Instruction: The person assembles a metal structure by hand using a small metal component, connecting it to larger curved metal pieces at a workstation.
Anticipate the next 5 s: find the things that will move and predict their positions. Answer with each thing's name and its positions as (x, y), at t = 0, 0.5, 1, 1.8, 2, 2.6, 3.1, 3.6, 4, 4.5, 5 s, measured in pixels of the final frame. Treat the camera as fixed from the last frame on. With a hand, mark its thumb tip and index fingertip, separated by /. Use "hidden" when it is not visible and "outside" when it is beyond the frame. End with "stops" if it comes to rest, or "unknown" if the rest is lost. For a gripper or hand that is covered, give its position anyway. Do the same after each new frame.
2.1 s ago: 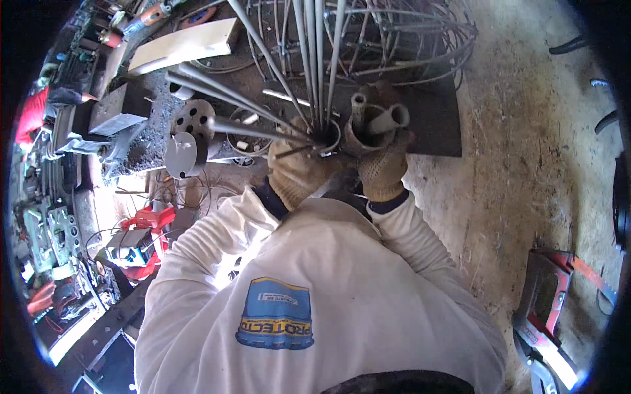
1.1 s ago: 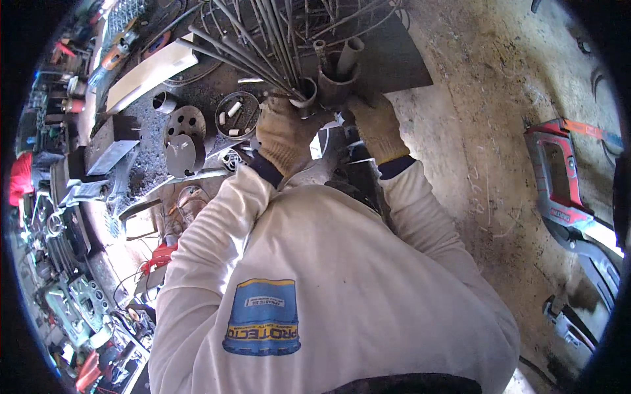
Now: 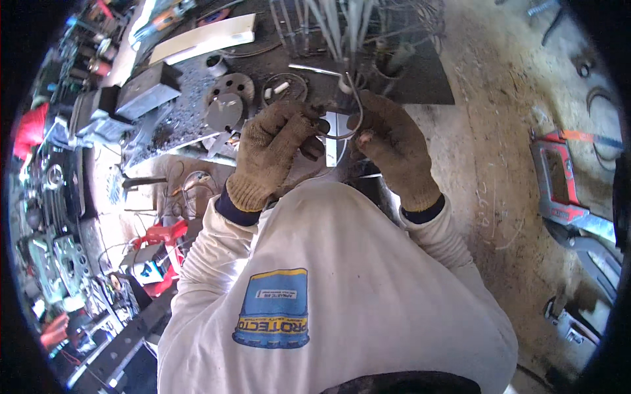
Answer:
U-shaped bent metal rod: (358, 127) (249, 92) (217, 99) (295, 164) (308, 136) (366, 133) (364, 121) (367, 120) (369, 114) hidden hidden
left hand: (305, 119)/(315, 116) (201, 139)/(234, 132) (194, 148)/(210, 133) (243, 135)/(252, 127) (290, 123)/(295, 119) (347, 136)/(345, 137) (358, 125)/(359, 131) (361, 124)/(361, 132) (365, 120)/(364, 125) (367, 125)/(369, 116) (356, 133)/(343, 118)
right hand: (365, 134)/(360, 101) (276, 116)/(280, 114) (245, 112)/(255, 128) (288, 129)/(287, 130) (319, 149)/(317, 147) (386, 132)/(375, 136) (380, 117)/(370, 120) (384, 110)/(373, 115) (384, 112)/(375, 107) (383, 108)/(372, 109) (383, 107)/(375, 112)

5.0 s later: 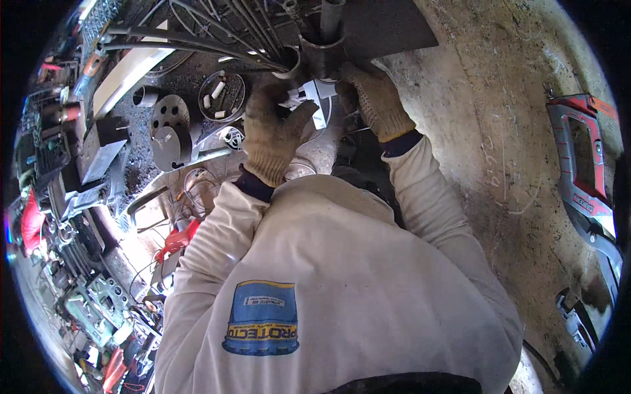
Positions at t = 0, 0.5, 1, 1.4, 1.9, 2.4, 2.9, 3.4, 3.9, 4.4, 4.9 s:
left hand: (321, 110)/(302, 95) (323, 100)/(293, 72) (335, 89)/(310, 70) (338, 85)/(312, 69) (332, 87)/(303, 71) (328, 89)/(305, 70) (325, 87)/(313, 77) (326, 91)/(320, 82) (328, 88)/(317, 74) (324, 86)/(310, 66) (341, 83)/(314, 61)
right hand: (345, 71)/(337, 79) (343, 68)/(334, 77) (342, 68)/(339, 79) (338, 68)/(337, 66) (349, 54)/(356, 39) (367, 47)/(373, 41) (374, 41)/(349, 32) (350, 25)/(324, 23) (326, 54)/(352, 34) (369, 3)/(308, 8) outside/(300, 9)

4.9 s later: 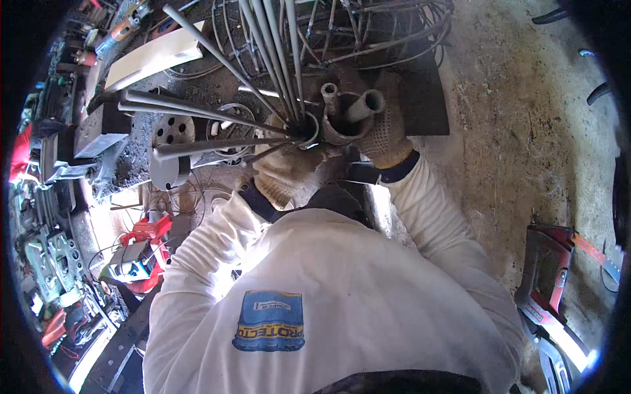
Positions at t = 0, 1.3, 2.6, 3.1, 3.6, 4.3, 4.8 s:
U-shaped bent metal rod: hidden hidden (381, 166) (258, 224) (134, 243) (128, 236) (208, 220)
left hand: (346, 153)/(327, 123) (332, 156)/(321, 126) (279, 191)/(281, 164) (191, 222)/(197, 196) (96, 259)/(90, 231) (123, 264)/(113, 243) (99, 276)/(82, 254)
right hand: (406, 74)/(332, 68) (399, 95)/(366, 75) (376, 179)/(379, 169) (253, 213)/(254, 171) (127, 225)/(102, 195) (130, 230)/(114, 209) (161, 240)/(161, 219)

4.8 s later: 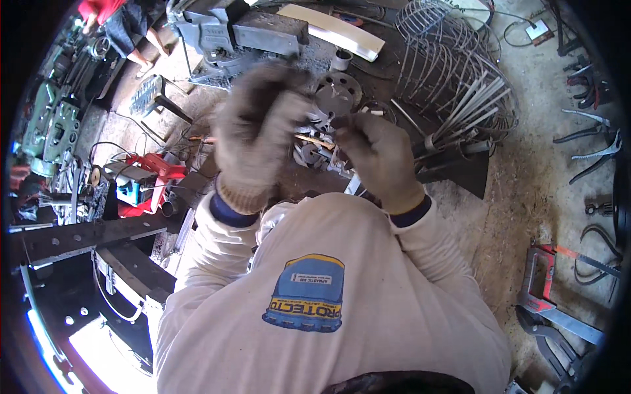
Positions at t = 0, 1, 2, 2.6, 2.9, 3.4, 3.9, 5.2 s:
U-shaped bent metal rod: (387, 149) (416, 198) hidden hidden hidden hidden hidden hidden
left hand: (298, 95)/(289, 67) (406, 188)/(401, 191) (423, 169)/(422, 175) (413, 190)/(424, 177) (423, 172)/(424, 176) (421, 183)/(418, 180) (422, 176)/(419, 147) (425, 178)/(415, 155)
right hand: (336, 135)/(341, 125) (430, 192)/(419, 193) (438, 171)/(434, 168) (440, 172)/(441, 166) stops

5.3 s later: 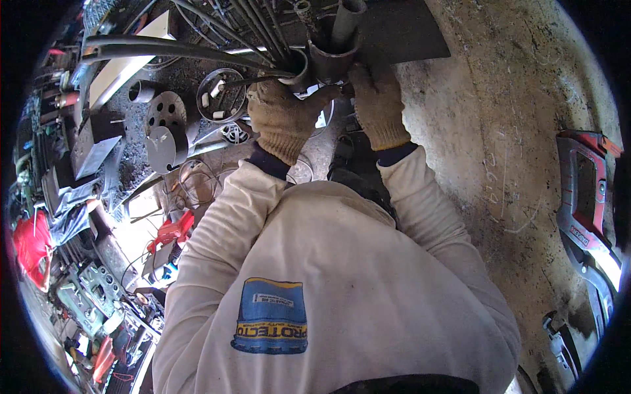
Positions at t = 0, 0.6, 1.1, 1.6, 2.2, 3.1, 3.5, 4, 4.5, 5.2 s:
U-shaped bent metal rod: hidden hidden hidden hidden hidden (373, 82) (306, 170) (82, 226) (71, 242) (64, 228)
left hand: (337, 90)/(303, 74) (341, 96)/(310, 74) (336, 92)/(309, 74) (333, 91)/(318, 75) (334, 85)/(318, 72) (304, 118)/(262, 83) (248, 177)/(227, 170) (115, 255)/(129, 245) (106, 291)/(114, 265) (111, 272)/(110, 251)
right hand: (354, 66)/(353, 59) (375, 70)/(380, 58) (346, 50)/(351, 35) (340, 38)/(320, 34) (354, 33)/(337, 14) (373, 97)/(369, 84) (306, 147)/(300, 109) (100, 199)/(111, 190) (99, 241)/(103, 238) (91, 227)/(89, 224)

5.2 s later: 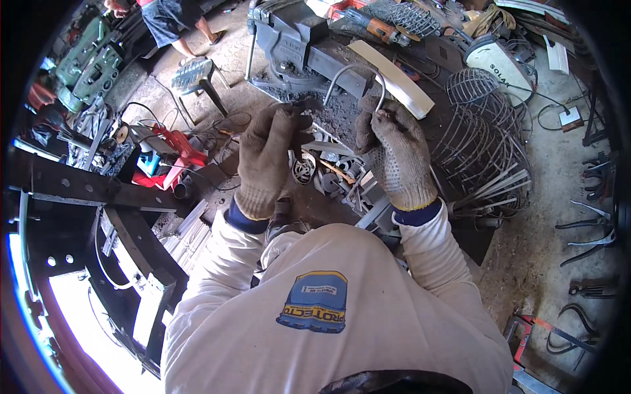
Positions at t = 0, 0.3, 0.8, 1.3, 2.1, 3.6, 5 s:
U-shaped bent metal rod: (359, 66) (350, 70) (366, 74) (388, 121) (416, 140) (292, 150) hidden
left hand: (285, 113)/(299, 110) (291, 92)/(321, 95) (321, 93)/(339, 91) (346, 111)/(361, 113) (348, 129)/(359, 129) (275, 158)/(280, 159) (191, 116)/(193, 118)
right hand: (378, 113)/(366, 103) (371, 115)/(357, 108) (380, 117)/(372, 115) (396, 138)/(392, 131) (412, 165)/(406, 158) (299, 159)/(297, 154) (295, 0)/outside

